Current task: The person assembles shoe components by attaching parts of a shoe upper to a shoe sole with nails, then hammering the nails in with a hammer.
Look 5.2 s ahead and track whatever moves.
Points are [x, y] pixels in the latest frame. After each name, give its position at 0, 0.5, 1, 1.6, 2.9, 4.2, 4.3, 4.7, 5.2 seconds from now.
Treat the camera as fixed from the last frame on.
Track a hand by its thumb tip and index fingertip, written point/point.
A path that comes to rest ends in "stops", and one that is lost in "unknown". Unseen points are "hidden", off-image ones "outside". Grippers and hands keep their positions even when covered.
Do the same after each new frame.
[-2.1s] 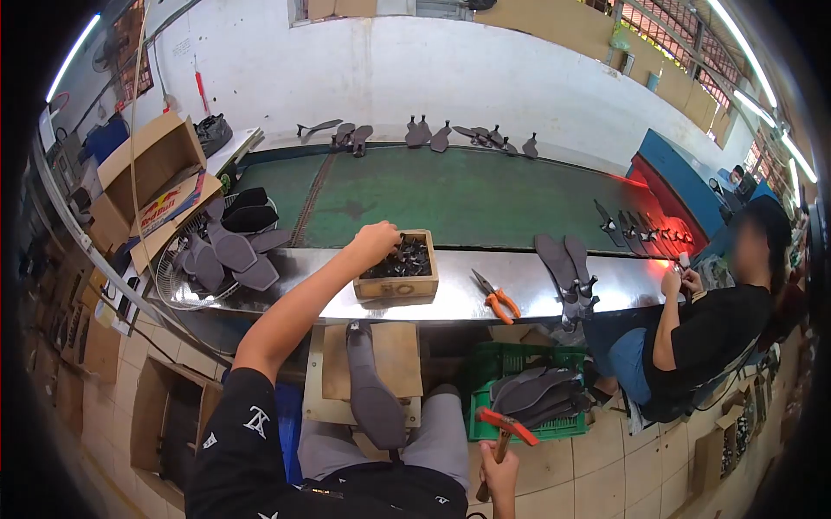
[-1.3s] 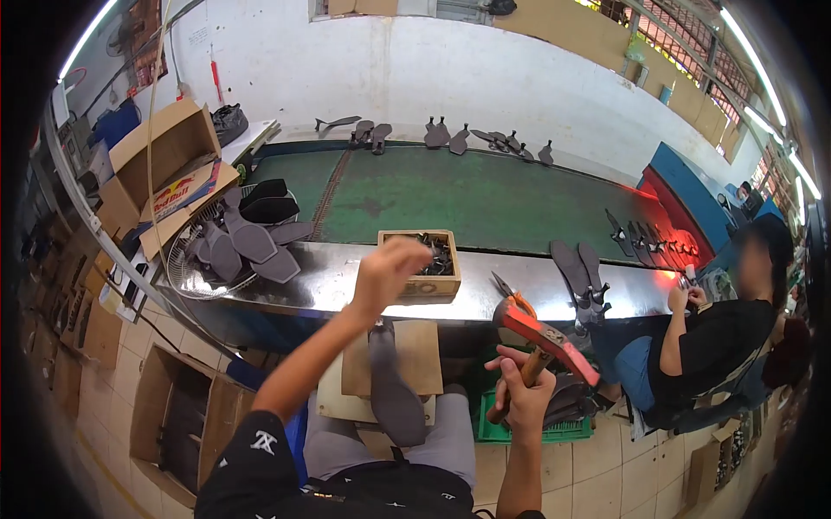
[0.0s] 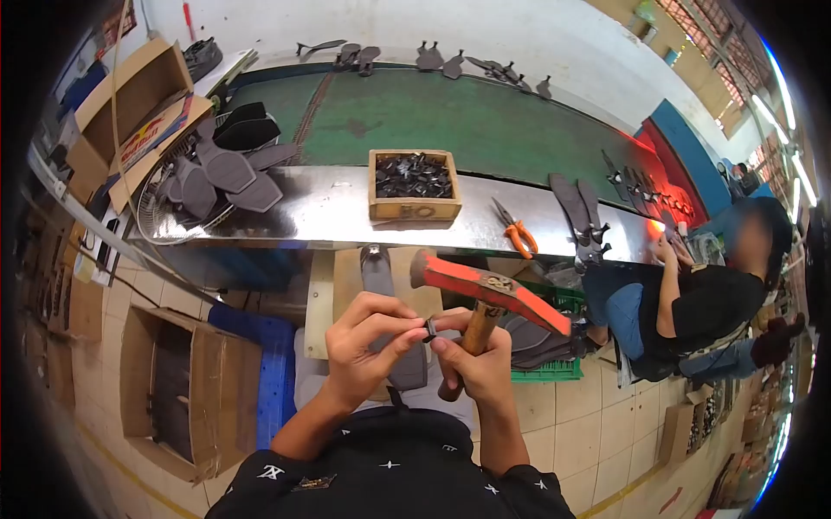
red-headed hammer with wooden handle: [486, 311] [470, 274] [401, 249] [383, 261] [399, 271] [376, 320] stops
gray high-heel shoe sole: [390, 324] [387, 328] [394, 341] [393, 344] [392, 340] [357, 486] [360, 493] [353, 493] [361, 476]
small black heel tip with nail: [430, 328] [424, 291] [381, 264] hidden hidden [424, 457] [425, 464] [417, 461] [395, 419]
left hand: [423, 335]/[416, 322] [385, 272]/[368, 252] [382, 280]/[376, 262] [380, 277]/[374, 259] [389, 300]/[344, 236] [401, 476]/[415, 474] [400, 486]/[417, 481] [392, 484]/[412, 482] [390, 443]/[382, 453]
right hand: [433, 343]/[432, 325] [433, 303]/[433, 292] [394, 269]/[392, 254] [393, 273]/[389, 256] [417, 298]/[416, 275] [422, 473]/[408, 437] [423, 483]/[409, 446] [418, 478]/[407, 446] [414, 418]/[387, 382]

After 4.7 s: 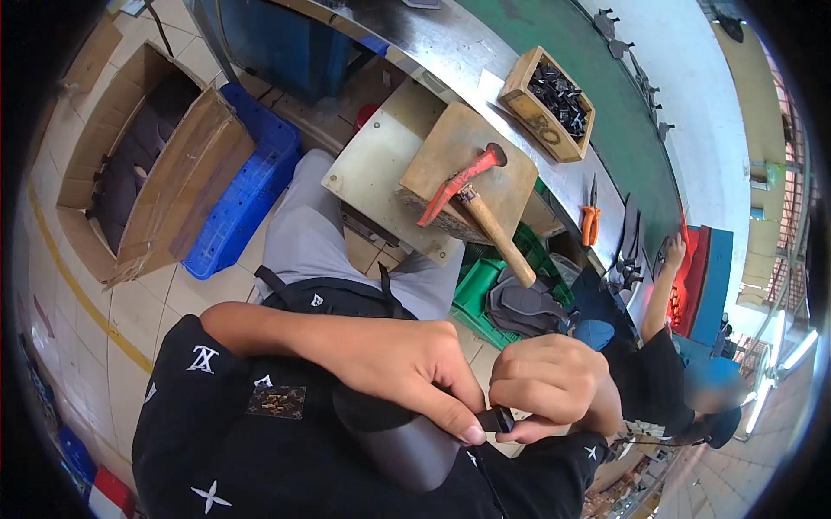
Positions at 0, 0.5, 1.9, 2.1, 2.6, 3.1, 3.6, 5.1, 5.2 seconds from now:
red-headed hammer with wooden handle: [474, 205] [474, 205] [564, 238] [636, 344] [554, 194] [478, 185] stops
orange-handled pliers: [591, 211] [591, 211] [591, 211] [591, 211] [591, 211] [592, 211] [589, 248] [519, 294] [522, 295]
gray high-heel shoe sole: [408, 444] [426, 422] [461, 245] [458, 242] [473, 284] [471, 410] [474, 366] [461, 359] [459, 359]
small black heel tip with nail: [503, 419] [489, 351] [496, 161] [495, 161] [506, 217] [519, 336] [520, 281] [487, 264] [486, 265]
left hand: [465, 442]/[466, 435] [480, 384]/[435, 382] [488, 174]/[493, 154] [484, 183]/[494, 149] [494, 235]/[485, 222] [501, 367]/[492, 364] [517, 312]/[511, 318] [493, 292]/[465, 299] [491, 292]/[471, 304]
right hand: [494, 440]/[495, 394] [532, 367]/[491, 296] [553, 291]/[569, 267] [583, 304]/[583, 282] [540, 243]/[560, 219] [594, 219]/[597, 224] [628, 269]/[588, 240] [537, 320]/[554, 297] [541, 324]/[559, 301]

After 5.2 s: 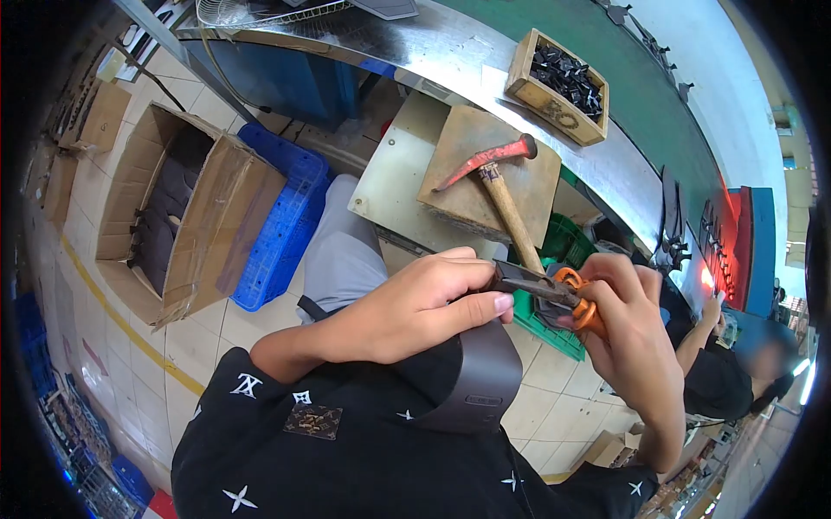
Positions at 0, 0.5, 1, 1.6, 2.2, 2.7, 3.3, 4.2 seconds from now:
orange-handled pliers: [561, 295] [577, 336] [577, 356] [636, 183] [667, 215] [574, 324] [571, 339] [575, 343]
gray high-heel shoe sole: [480, 376] [480, 399] [477, 423] [476, 452] [487, 427] [484, 420] [478, 419] [476, 404]
small black heel tip with nail: [504, 274] [513, 305] [519, 329] [528, 361] [529, 334] [521, 327] [509, 326] [504, 313]
left hand: [506, 305]/[492, 317] [518, 327]/[510, 362] [502, 363]/[492, 377] [525, 391]/[514, 421] [529, 364]/[517, 395] [519, 357]/[507, 381] [505, 358]/[498, 379] [498, 346]/[494, 366]
right hand: [573, 329]/[588, 302] [564, 384]/[569, 315] [560, 398]/[578, 327] [627, 178]/[637, 184] [677, 223]/[656, 214] [591, 366]/[572, 337] [596, 388]/[581, 357] [574, 395]/[582, 358]

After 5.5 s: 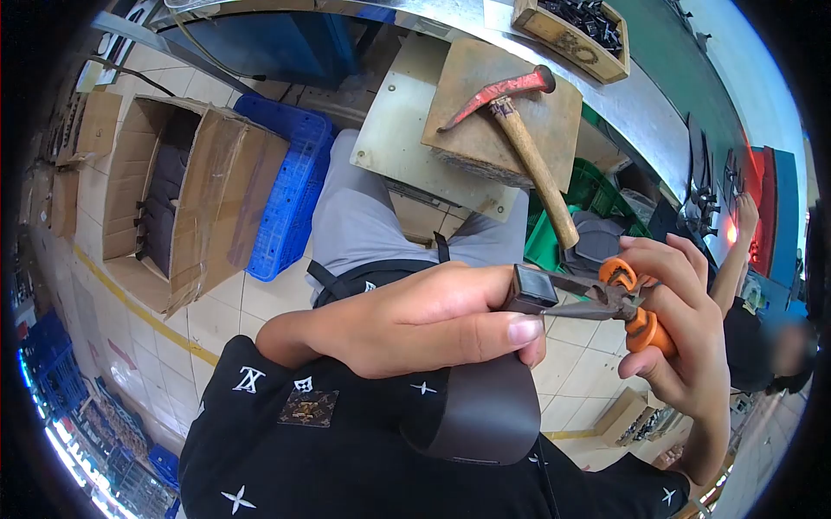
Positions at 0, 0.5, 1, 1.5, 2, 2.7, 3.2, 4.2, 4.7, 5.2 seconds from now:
red-headed hammer with wooden handle: [512, 125] [512, 125] [512, 125] [512, 125] [512, 125] [512, 125] [508, 126] [566, 252] [628, 231] [668, 251]
orange-handled pliers: [621, 304] [613, 312] [658, 244] [647, 111] stops
gray high-heel shoe sole: [486, 407] [499, 385] [490, 403] [487, 396] hidden hidden hidden hidden hidden hidden
gray high-heel shoe sole: hidden hidden hidden hidden hidden [726, 167] [647, 55] [529, 129] stops
small black heel tip with nail: [535, 284] [525, 266] [527, 286] [501, 244] hidden hidden hidden hidden hidden hidden
small black heel tip with nail: hidden hidden hidden hidden hidden hidden hidden hidden [654, 37] [689, 183]
left hand: [532, 330]/[515, 358] [523, 306]/[515, 327] [518, 321]/[509, 351] [505, 290]/[501, 309] unknown
right hand: [599, 387]/[640, 318] [586, 377]/[626, 323] [662, 269]/[664, 253] [649, 113]/[658, 117] [589, 273]/[587, 267] [718, 151]/[713, 159] [629, 193]/[698, 150] [612, 285]/[608, 274] [671, 245]/[664, 233] [686, 223]/[697, 182]

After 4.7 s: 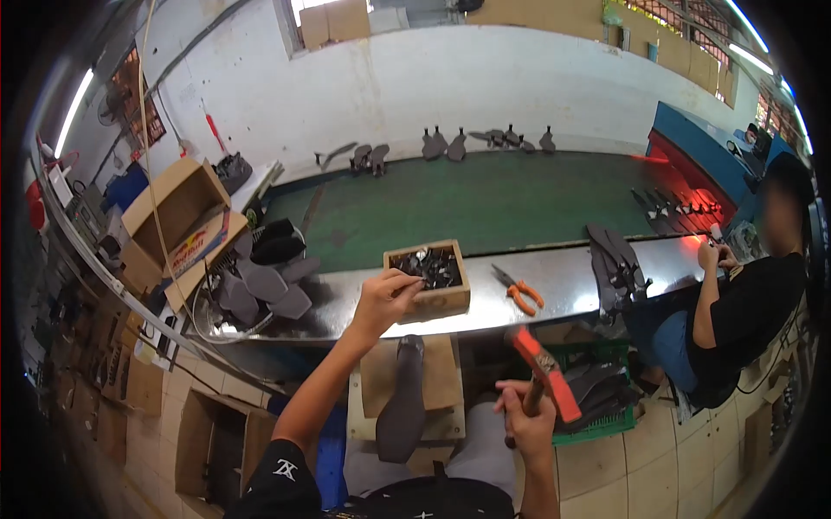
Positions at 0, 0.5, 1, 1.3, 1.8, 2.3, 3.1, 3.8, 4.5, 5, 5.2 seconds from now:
red-headed hammer with wooden handle: [540, 383] [520, 387] [522, 387] [505, 378] [428, 321] [415, 344] [424, 361] [434, 357] [410, 381] [413, 387] [413, 387]
gray high-heel shoe sole: [404, 402] [404, 402] [404, 402] [404, 402] [402, 418] [402, 423] [399, 422] [406, 422] [368, 499] outside outside
small black heel tip with nail: [423, 282] [405, 387] [391, 402] [404, 384] [395, 354] [385, 362] [386, 360] [380, 395] [372, 443] [380, 507] [378, 511]
left hand: [418, 288]/[418, 284] [394, 399]/[392, 387] [379, 413]/[386, 416] [392, 400]/[391, 390] [402, 363]/[396, 350] [399, 368]/[394, 353] [400, 367]/[397, 356] [406, 379]/[380, 334] [368, 463]/[358, 467] outside outside
right hand: [505, 390]/[501, 386] [410, 404]/[415, 380] [401, 416]/[408, 394] [409, 396]/[409, 382] [401, 355]/[403, 348] [410, 363]/[400, 350] [415, 400]/[411, 370] [423, 399]/[422, 375] [414, 399]/[398, 380] [373, 518]/[376, 495] [373, 518]/[377, 498]

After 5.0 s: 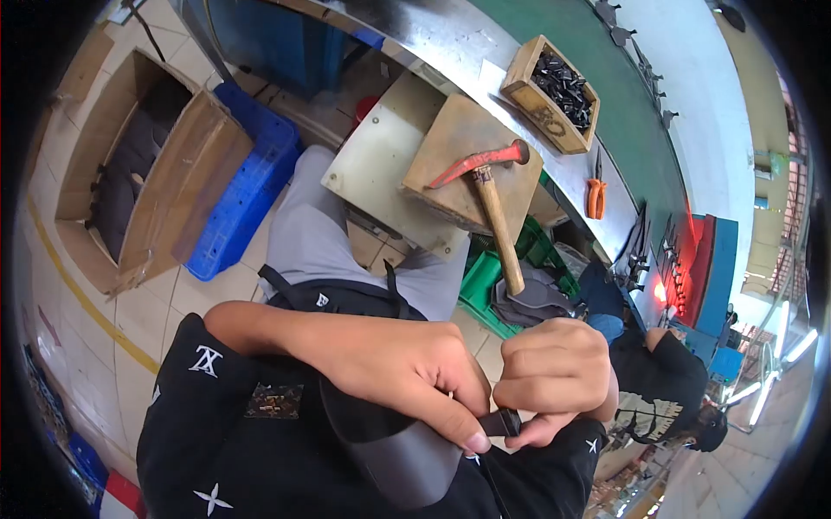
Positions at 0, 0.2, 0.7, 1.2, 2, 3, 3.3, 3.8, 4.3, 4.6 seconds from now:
red-headed hammer with wooden handle: [487, 189] [487, 189] [487, 189] [487, 189] [484, 185] [543, 315] [595, 314] [639, 338] [639, 322] [627, 300]
gray high-heel shoe sole: [403, 457] [402, 464] [325, 88] outside stops
gray high-heel shoe sole: hidden hidden hidden [651, 244] [497, 196] stops
small black heel tip with nail: hidden hidden hidden hidden hidden hidden [660, 171] [637, 294] [609, 300] [595, 285]
left hand: [468, 451]/[465, 445] [468, 455]/[449, 433] [318, 53]/[322, 20] outside [584, 253]/[655, 136] [583, 86]/[582, 82] [657, 176]/[653, 170] [625, 305]/[618, 304] [585, 315]/[609, 311] [568, 294]/[594, 292]
right hand: [500, 443]/[500, 394] [501, 445]/[499, 400] [585, 264]/[574, 263] [649, 256]/[654, 261] [489, 247]/[551, 217] [545, 315]/[538, 311] [600, 305]/[603, 290] [627, 331]/[644, 298] [625, 326]/[609, 290] [607, 300]/[595, 281]

